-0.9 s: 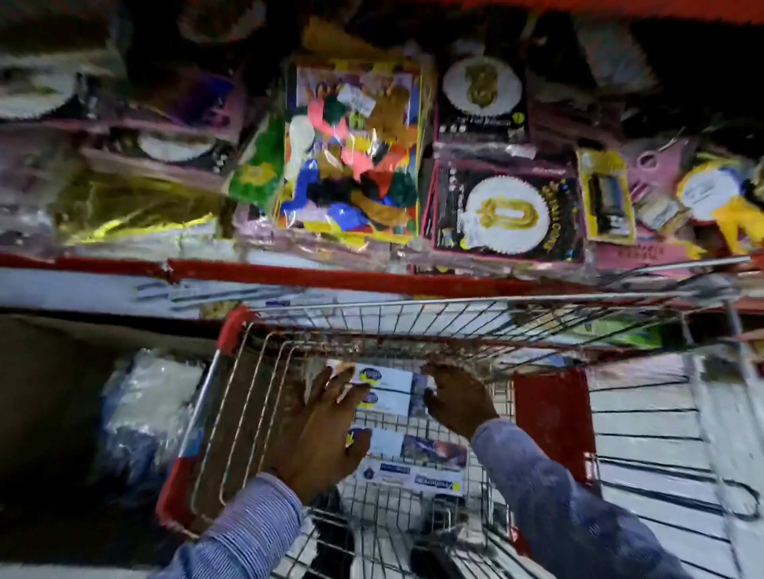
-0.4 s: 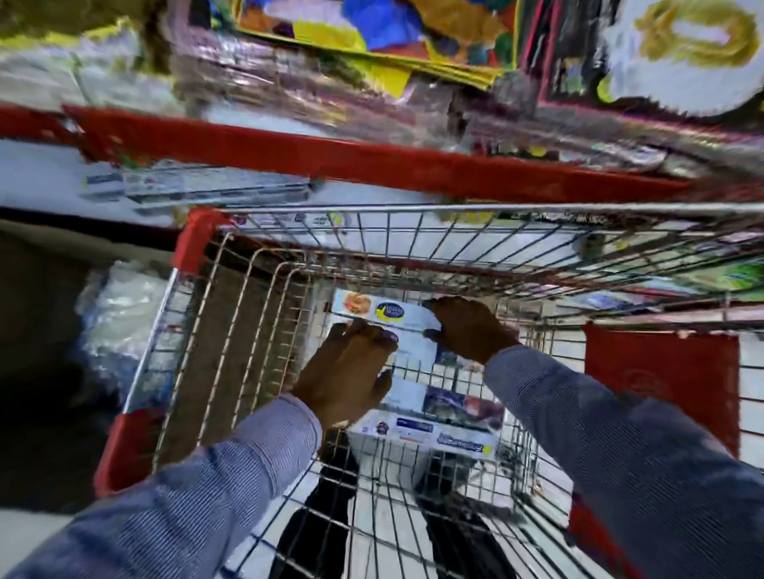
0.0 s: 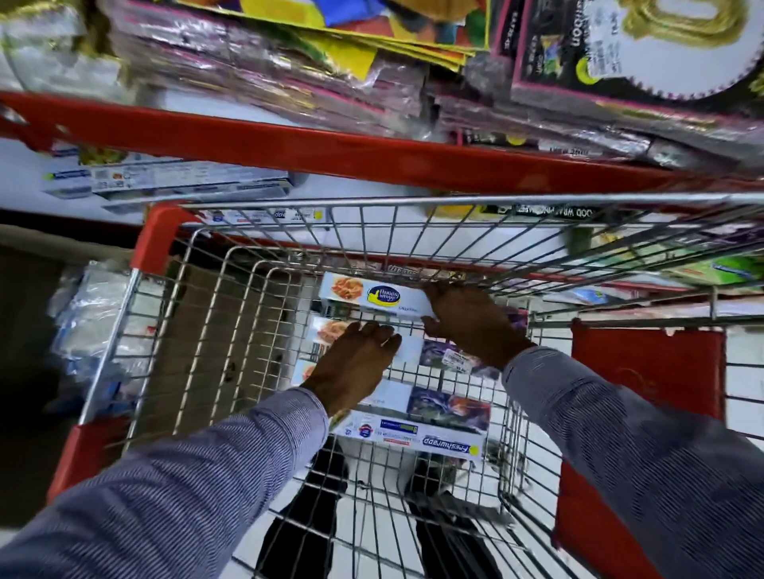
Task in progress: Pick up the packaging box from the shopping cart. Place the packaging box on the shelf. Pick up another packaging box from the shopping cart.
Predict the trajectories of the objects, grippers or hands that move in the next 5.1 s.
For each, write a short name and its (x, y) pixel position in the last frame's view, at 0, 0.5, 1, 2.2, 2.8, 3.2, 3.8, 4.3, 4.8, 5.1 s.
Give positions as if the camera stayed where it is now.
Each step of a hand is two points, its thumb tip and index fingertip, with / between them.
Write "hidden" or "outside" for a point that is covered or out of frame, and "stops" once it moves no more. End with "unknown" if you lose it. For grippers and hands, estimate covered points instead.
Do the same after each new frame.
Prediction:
light blue Healthy Wrap cling film box: (414, 303) (407, 262) hidden hidden hidden hidden hidden hidden hidden hidden
left hand: (365, 363)/(390, 336) (346, 399)/(374, 348) unknown
right hand: (425, 315)/(429, 280) (420, 287)/(429, 234) unknown

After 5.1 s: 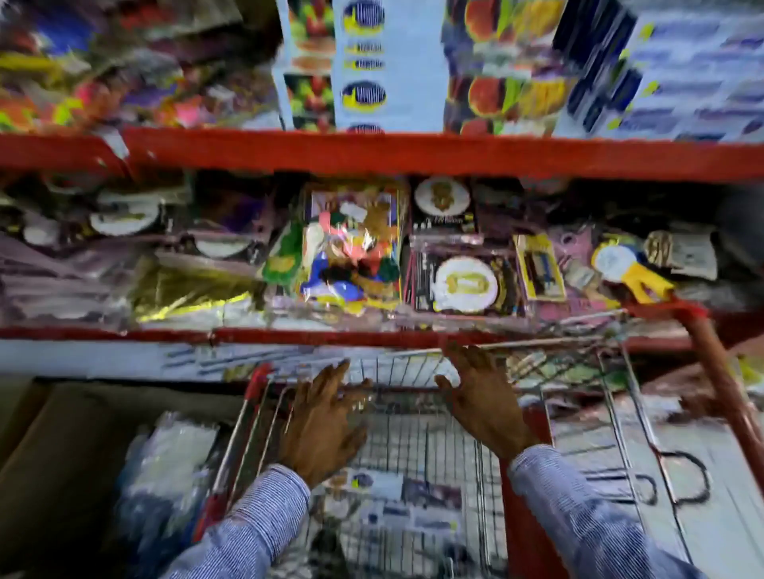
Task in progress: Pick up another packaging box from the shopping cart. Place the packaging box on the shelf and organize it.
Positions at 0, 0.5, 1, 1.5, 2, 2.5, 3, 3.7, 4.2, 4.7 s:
light blue Healthy Wrap cling film box: (394, 487) (384, 483) (388, 448) (384, 388) (395, 58) outside outside outside stops
white Freshwrapp foil box: (392, 517) (392, 517) (388, 511) (387, 466) (387, 266) (410, 68) (390, 60) (424, 6) (432, 11) (426, 15)
left hand: (366, 426)/(378, 381) (354, 488)/(361, 477) (375, 524)/(385, 504) (378, 473)/(378, 455) (385, 302)/(394, 244) (416, 87)/(435, 44) (409, 75)/(422, 31) (423, 30)/outside (432, 11)/outside (410, 11)/outside
right hand: (441, 379)/(445, 349) (402, 492)/(405, 471) (403, 466)/(406, 442) (395, 408)/(398, 381) (416, 126)/(427, 91) outside (437, 0)/outside outside outside outside

